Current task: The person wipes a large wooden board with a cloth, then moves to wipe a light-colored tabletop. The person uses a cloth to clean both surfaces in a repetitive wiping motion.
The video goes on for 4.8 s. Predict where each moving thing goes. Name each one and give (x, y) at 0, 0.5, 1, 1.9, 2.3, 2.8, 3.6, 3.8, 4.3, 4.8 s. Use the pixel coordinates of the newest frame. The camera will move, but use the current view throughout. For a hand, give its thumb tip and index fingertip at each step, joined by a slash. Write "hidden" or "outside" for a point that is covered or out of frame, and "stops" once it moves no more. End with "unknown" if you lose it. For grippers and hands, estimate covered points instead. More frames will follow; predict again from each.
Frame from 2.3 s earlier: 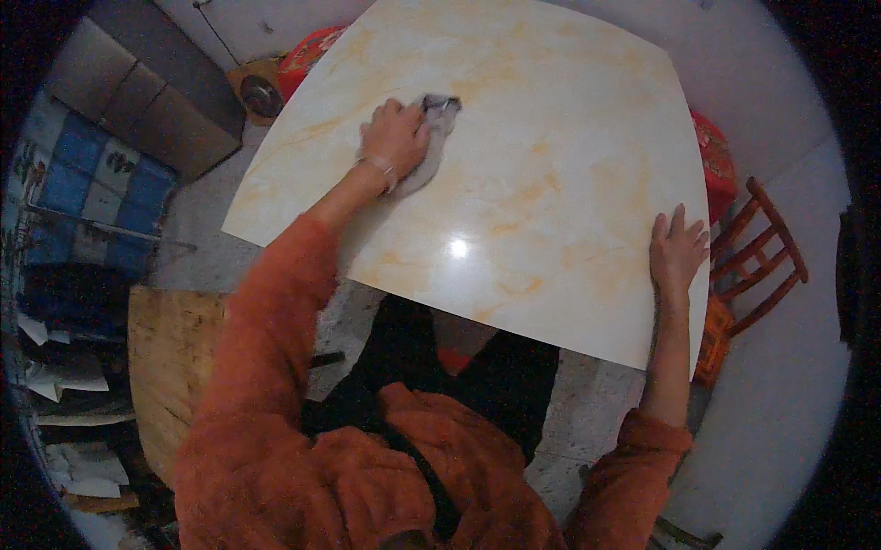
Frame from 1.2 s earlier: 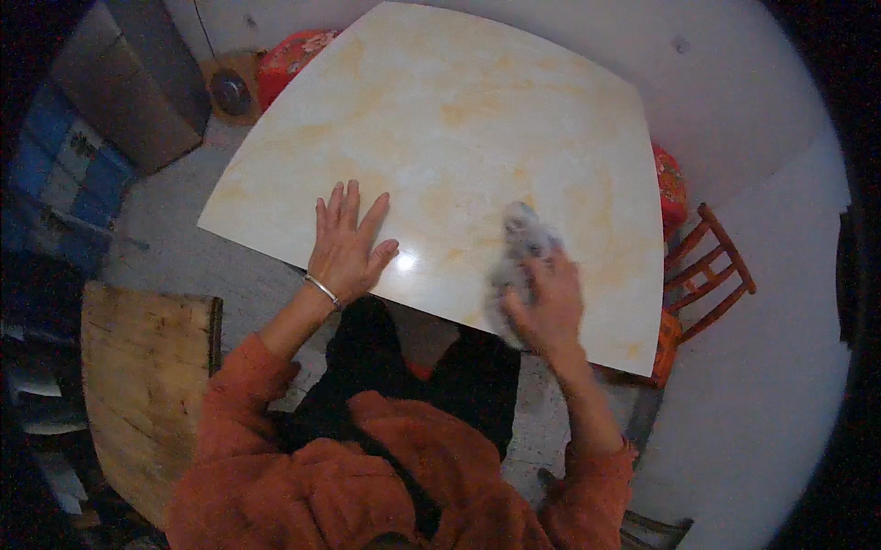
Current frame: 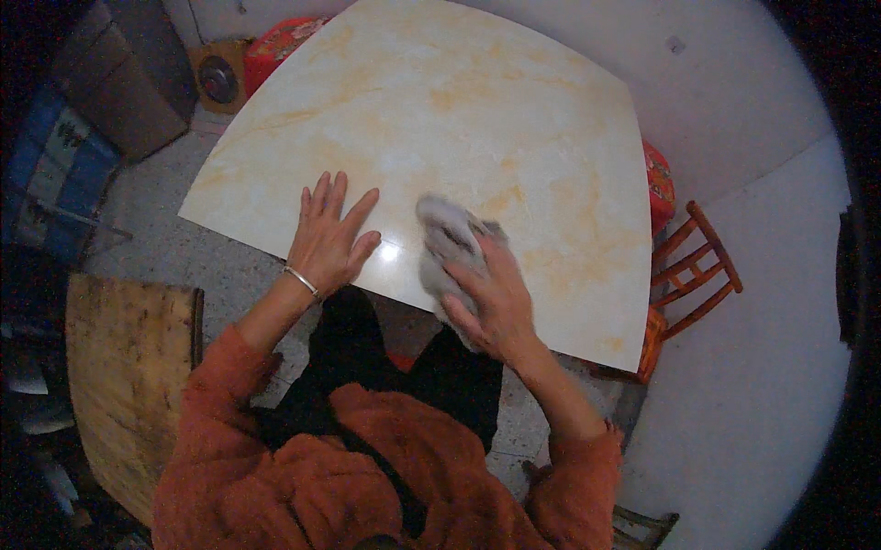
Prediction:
gray cleaning cloth: (454, 254) (496, 212) (578, 263) (548, 264) (523, 211) (458, 242) (436, 55) (417, 213) (453, 228) (436, 227)
right hand: (454, 295)/(455, 263) (484, 245)/(495, 216) (581, 269)/(590, 245) (614, 214)/(602, 196) (643, 239)/(647, 231) (524, 262)/(527, 243) (642, 126)/(638, 107) (572, 266)/(569, 248) (536, 280)/(553, 245) (530, 287)/(544, 255)

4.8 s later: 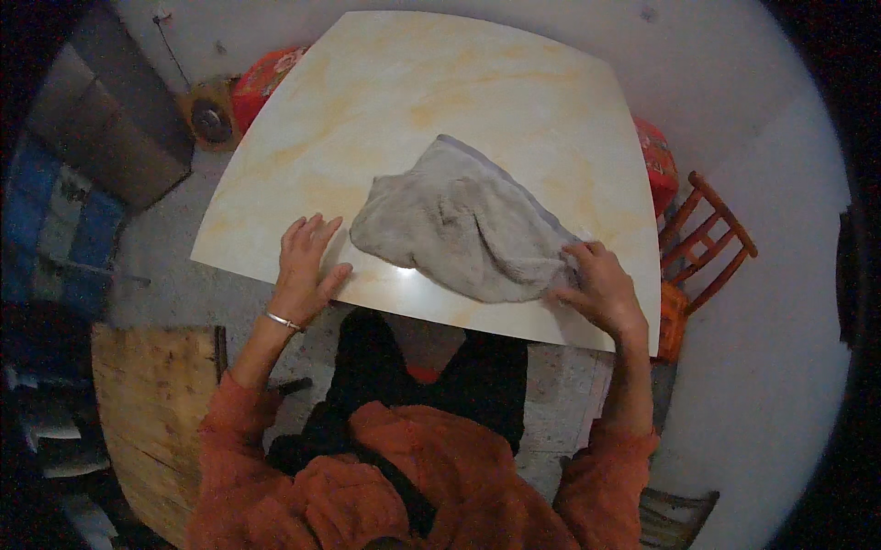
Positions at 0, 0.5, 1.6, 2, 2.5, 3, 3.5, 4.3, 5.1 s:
gray cleaning cloth: (461, 224) (459, 224) (480, 236) (607, 194) (588, 265) (613, 206) (625, 266) (588, 207) (517, 193)
left hand: (348, 264)/(340, 221) (349, 256)/(341, 215) (343, 249)/(340, 211) (346, 247)/(345, 209) (344, 253)/(351, 217) (340, 251)/(341, 218) stops
right hand: (559, 281)/(572, 249) (564, 254)/(561, 240) (471, 290)/(459, 255) (600, 210)/(604, 188) (577, 297)/(576, 264) (599, 225)/(605, 201) (616, 279)/(621, 250) (573, 223)/(576, 202) (509, 225)/(512, 202)

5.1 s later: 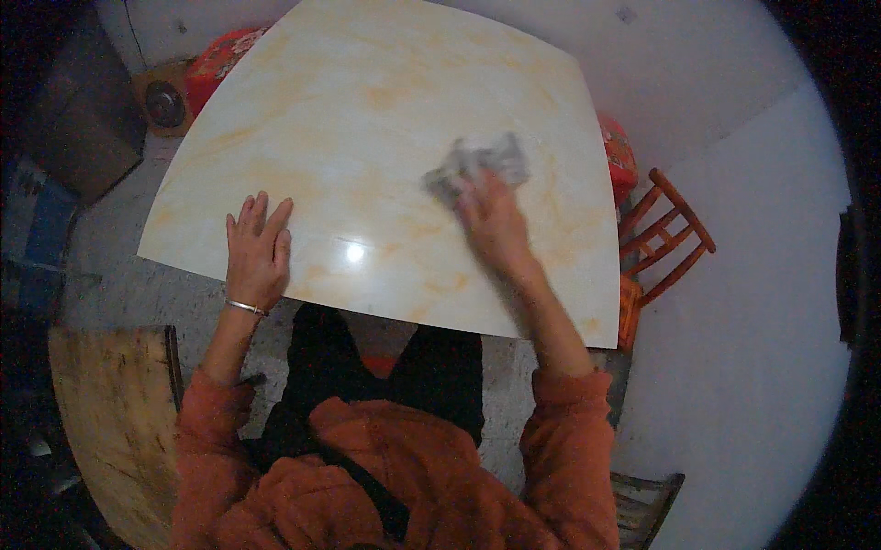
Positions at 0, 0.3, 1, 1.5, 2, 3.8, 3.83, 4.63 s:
gray cleaning cloth: (475, 172) (480, 268) (454, 268) (434, 140) (502, 180) (338, 198) (334, 209) (219, 222)
left hand: (280, 234)/(285, 203) (277, 236)/(282, 202) (279, 237)/(284, 206) (277, 234)/(282, 203) (283, 233)/(285, 201) (347, 240)/(336, 209) (338, 255)/(330, 221) (220, 251)/(202, 220)
right hand: (466, 205)/(469, 181) (494, 303)/(487, 275) (473, 309)/(458, 284) (419, 168)/(420, 145) (504, 207)/(502, 184) (531, 180)/(532, 167) (532, 180)/(533, 168) (523, 184)/(526, 172)

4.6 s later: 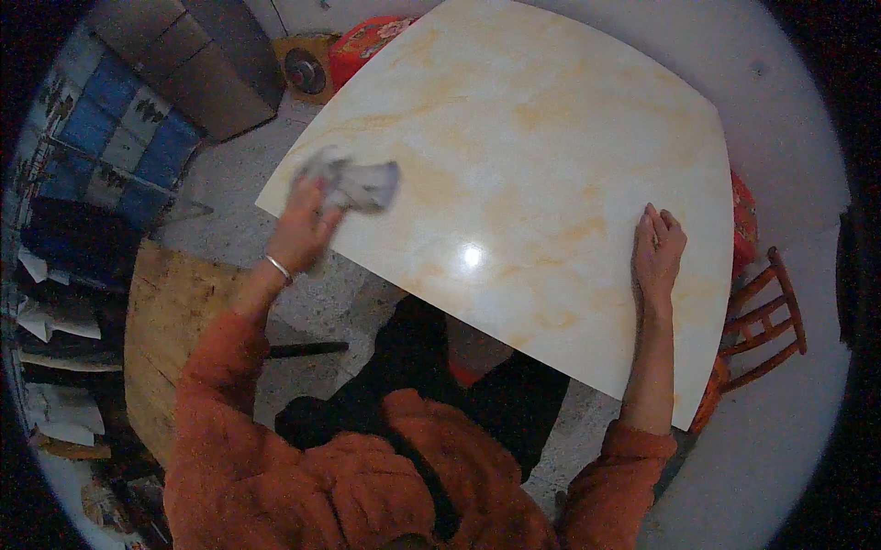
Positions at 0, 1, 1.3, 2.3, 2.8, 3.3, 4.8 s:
gray cleaning cloth: (344, 184) (370, 104) (424, 169) (366, 100) (405, 157) (507, 190) (500, 306)
left hand: (339, 210)/(329, 178) (402, 106)/(382, 101) (409, 192)/(414, 158) (387, 105)/(367, 91) (401, 175)/(400, 142) (501, 229)/(504, 192) (454, 338)/(488, 307)
right hand: (647, 222)/(653, 211) (629, 214)/(636, 204) (634, 219)/(643, 207) (629, 246)/(642, 230) (631, 263)/(645, 248) (629, 260)/(639, 246) (650, 271)/(651, 256)

